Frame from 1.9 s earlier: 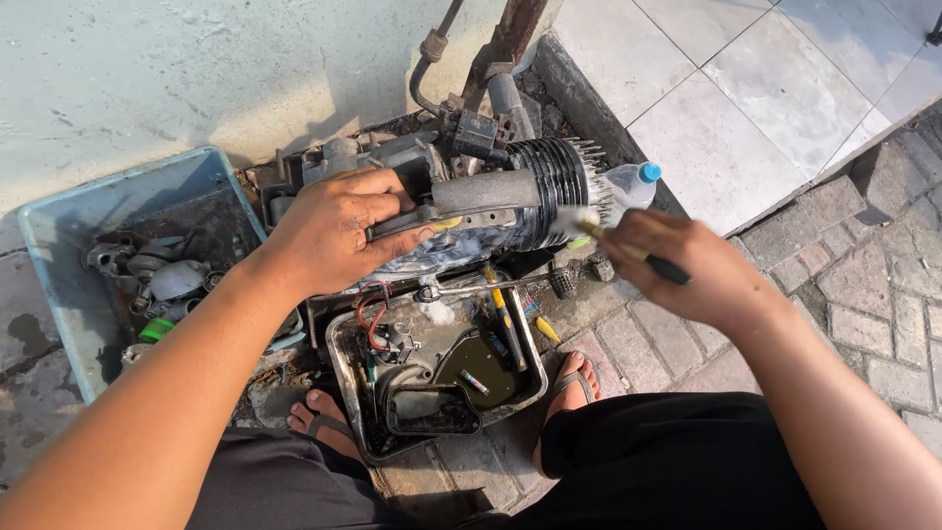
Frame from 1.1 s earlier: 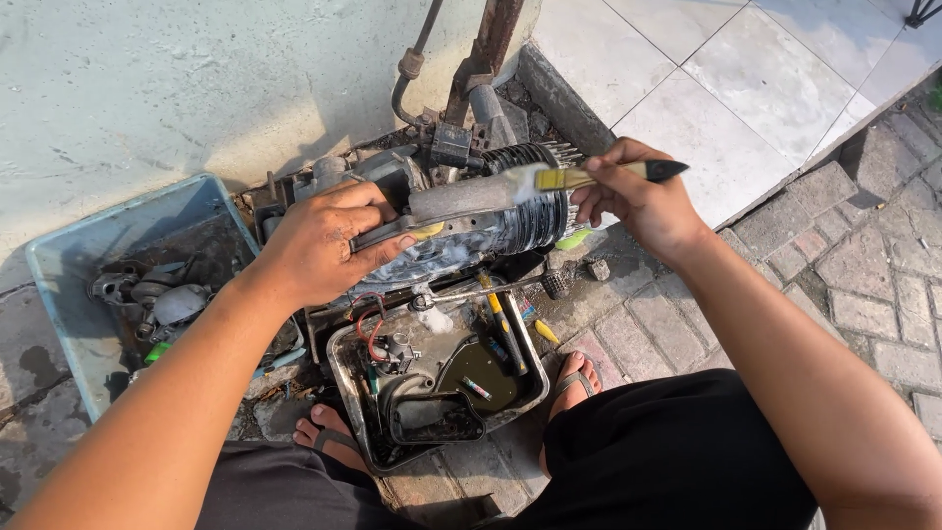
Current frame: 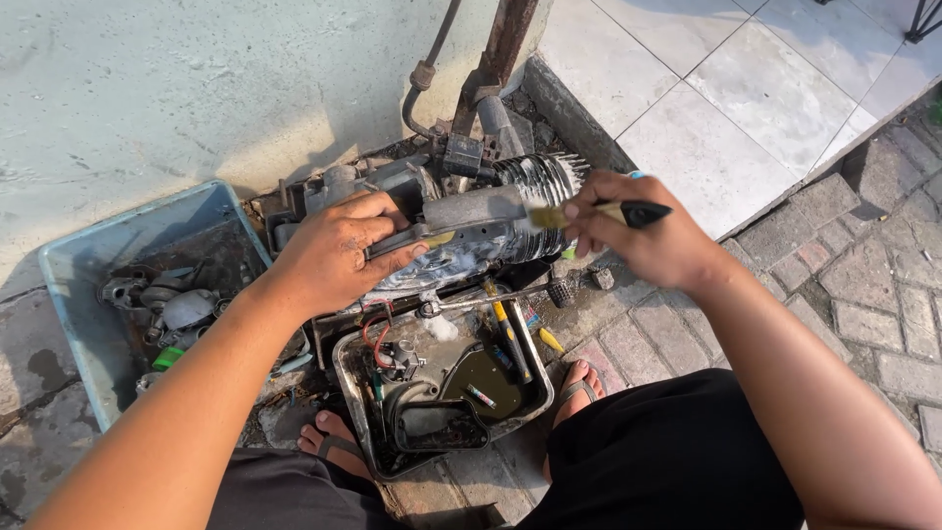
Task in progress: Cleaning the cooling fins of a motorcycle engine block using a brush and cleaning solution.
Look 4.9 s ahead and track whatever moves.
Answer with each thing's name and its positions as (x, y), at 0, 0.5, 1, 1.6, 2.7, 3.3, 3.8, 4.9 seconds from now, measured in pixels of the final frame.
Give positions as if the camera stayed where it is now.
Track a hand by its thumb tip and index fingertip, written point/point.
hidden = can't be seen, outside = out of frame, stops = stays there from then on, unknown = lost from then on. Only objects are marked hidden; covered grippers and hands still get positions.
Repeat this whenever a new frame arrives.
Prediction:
yellow paintbrush with black handle tip: (592, 215) (596, 203) (615, 191) (559, 255) (620, 196) (555, 265) (555, 262) (541, 285)
right hand: (576, 221)/(567, 232) (589, 216)/(587, 226) (604, 197)/(607, 189) (540, 263)/(534, 259) (614, 202)/(617, 196) (546, 285)/(541, 279) (552, 286)/(547, 271) (546, 305)/(536, 298)

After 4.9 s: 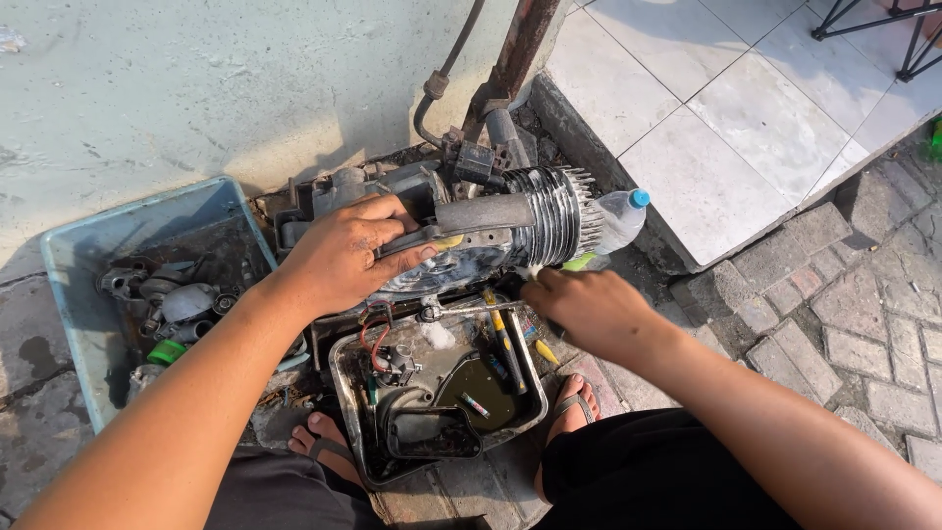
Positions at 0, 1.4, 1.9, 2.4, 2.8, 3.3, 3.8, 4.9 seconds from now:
yellow paintbrush with black handle tip: (548, 291) (526, 290) (515, 319) (564, 256) (567, 279) (562, 281) (622, 238) (633, 270)
right hand: (552, 311)/(543, 304) (518, 311)/(521, 299) (536, 349)/(517, 336) (560, 281)/(562, 277) (554, 288)/(550, 277) (550, 299)/(556, 297) (611, 244)/(609, 244) (616, 277)/(615, 279)

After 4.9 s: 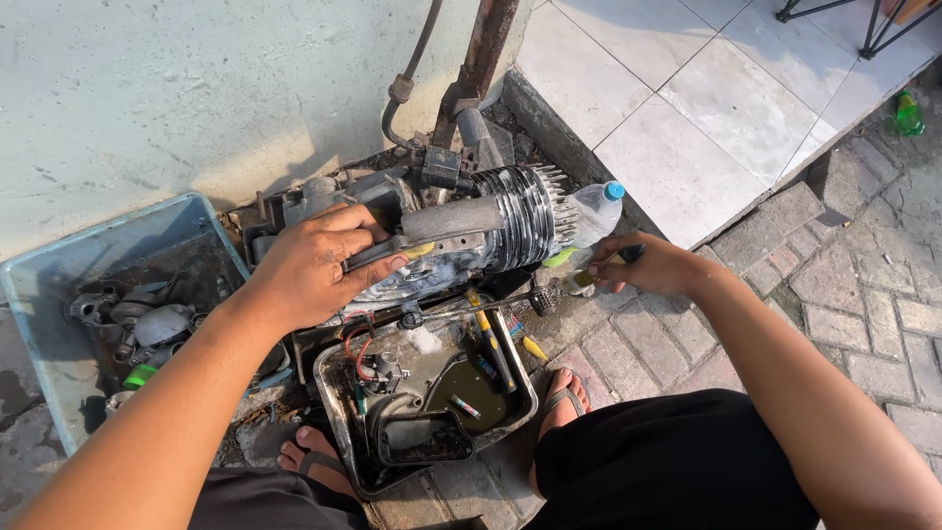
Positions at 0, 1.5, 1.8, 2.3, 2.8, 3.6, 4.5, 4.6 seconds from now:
yellow paintbrush with black handle tip: (606, 265) (640, 211) (626, 196) (587, 179) (566, 169) (589, 161) (579, 208) (593, 185)
right hand: (589, 273)/(589, 275) (631, 192)/(619, 205) (620, 175)/(605, 195) (578, 162)/(575, 161) (575, 151)/(557, 151) (582, 154)/(572, 169) (570, 197)/(558, 209) (586, 177)/(575, 189)

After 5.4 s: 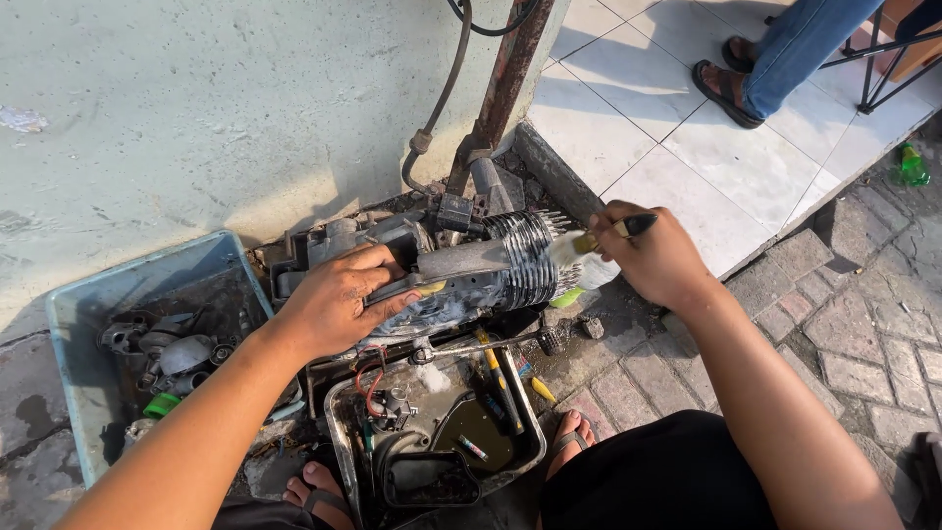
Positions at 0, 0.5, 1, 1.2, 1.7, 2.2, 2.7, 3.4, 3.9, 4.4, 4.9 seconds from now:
yellow paintbrush with black handle tip: (601, 237) (546, 277) (545, 318) (557, 293) (567, 303) (583, 265) (515, 164) (501, 165) (499, 167) (537, 180) (540, 178)
motorcycle engine block with cooling fins: (422, 278) (421, 280) (417, 279) (418, 279) (417, 282) (423, 274) (437, 255) (444, 253) (443, 259) (453, 253) (455, 253)
left hand: (410, 292)/(377, 309) (411, 294)/(379, 309) (409, 296)/(379, 308) (408, 295)/(377, 309) (407, 292)/(378, 308) (408, 292)/(385, 307) (402, 284)/(382, 303) (396, 298)/(386, 299) (396, 300)/(391, 292) (410, 271)/(392, 297) (412, 271)/(400, 300)
right hand: (597, 230)/(596, 242) (533, 287)/(532, 280) (530, 323)/(534, 319) (543, 300)/(549, 299) (552, 310)/(546, 295) (575, 259)/(568, 275) (509, 155)/(509, 175) (486, 163)/(499, 173) (482, 163)/(502, 180) (533, 170)/(530, 188) (535, 162)/(537, 186)

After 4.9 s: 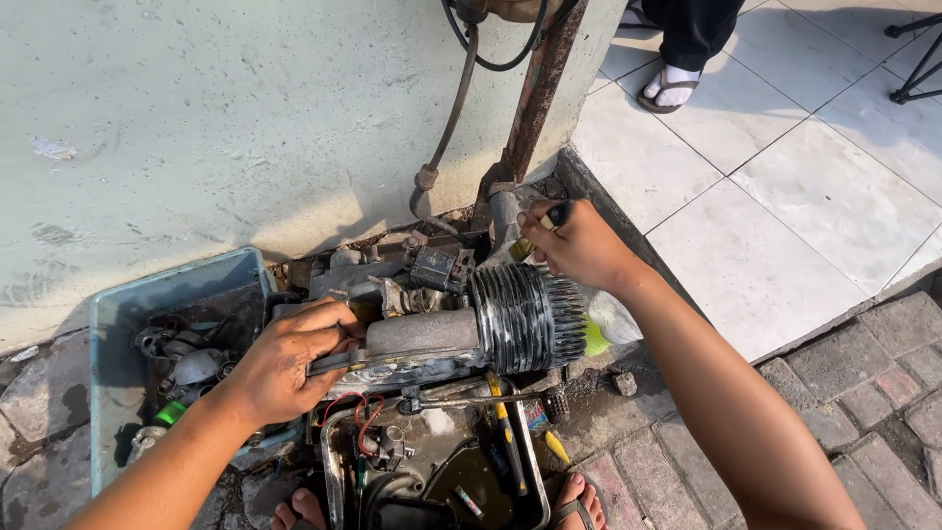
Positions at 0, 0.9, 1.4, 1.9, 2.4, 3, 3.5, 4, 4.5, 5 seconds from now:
yellow paintbrush with black handle tip: (531, 238) (560, 234) (537, 337) (512, 409) (507, 407) (495, 418) (500, 441) (519, 393) (506, 397) (560, 384)
left hand: (355, 344)/(341, 373) (354, 348)/(341, 373) (354, 345)/(337, 370) (347, 362)/(345, 364) (348, 366)/(320, 367) (348, 361)/(338, 362) (349, 365)/(319, 365) (350, 362)/(330, 364) (352, 344)/(335, 370) (356, 348)/(328, 369)
right hand: (525, 221)/(528, 247) (553, 226)/(547, 244) (517, 359)/(514, 356) (535, 421)/(511, 423) (502, 428)/(501, 428) (499, 442)/(484, 431) (499, 463)/(489, 455) (510, 407)/(516, 416) (513, 413)/(511, 412) (551, 399)/(555, 395)

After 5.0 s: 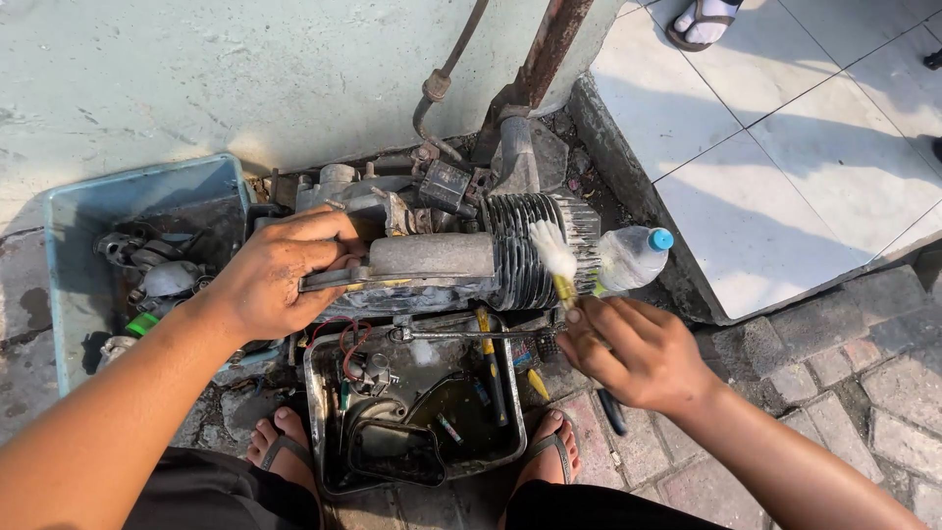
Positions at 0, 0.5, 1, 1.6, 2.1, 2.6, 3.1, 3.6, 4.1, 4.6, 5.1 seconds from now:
yellow paintbrush with black handle tip: (577, 321) (544, 357) (558, 342) (525, 342) (535, 322) (533, 310) (460, 347) (388, 346) (427, 360) (404, 341) (377, 342)
motorcycle engine block with cooling fins: (422, 256) (428, 254) (424, 255) (426, 253) (419, 254) (419, 254) (385, 246) (311, 273) (323, 287) (363, 284) (368, 274)
left hand: (359, 266)/(325, 288) (362, 262)/(330, 291) (366, 262)/(334, 291) (352, 272)/(345, 283) (353, 274)/(350, 281) (352, 278)/(346, 283) (350, 266)/(312, 280) (323, 278)/(306, 305) (331, 289)/(317, 306) (350, 283)/(339, 297) (345, 283)/(337, 290)
right hand: (565, 336)/(571, 332) (545, 366)/(544, 367) (548, 358)/(551, 357) (523, 353)/(526, 367) (529, 322)/(532, 324) (523, 315)/(526, 311) (456, 369)/(453, 359) (375, 358)/(376, 342) (423, 380)/(427, 364) (403, 356)/(392, 338) (386, 367)/(378, 345)

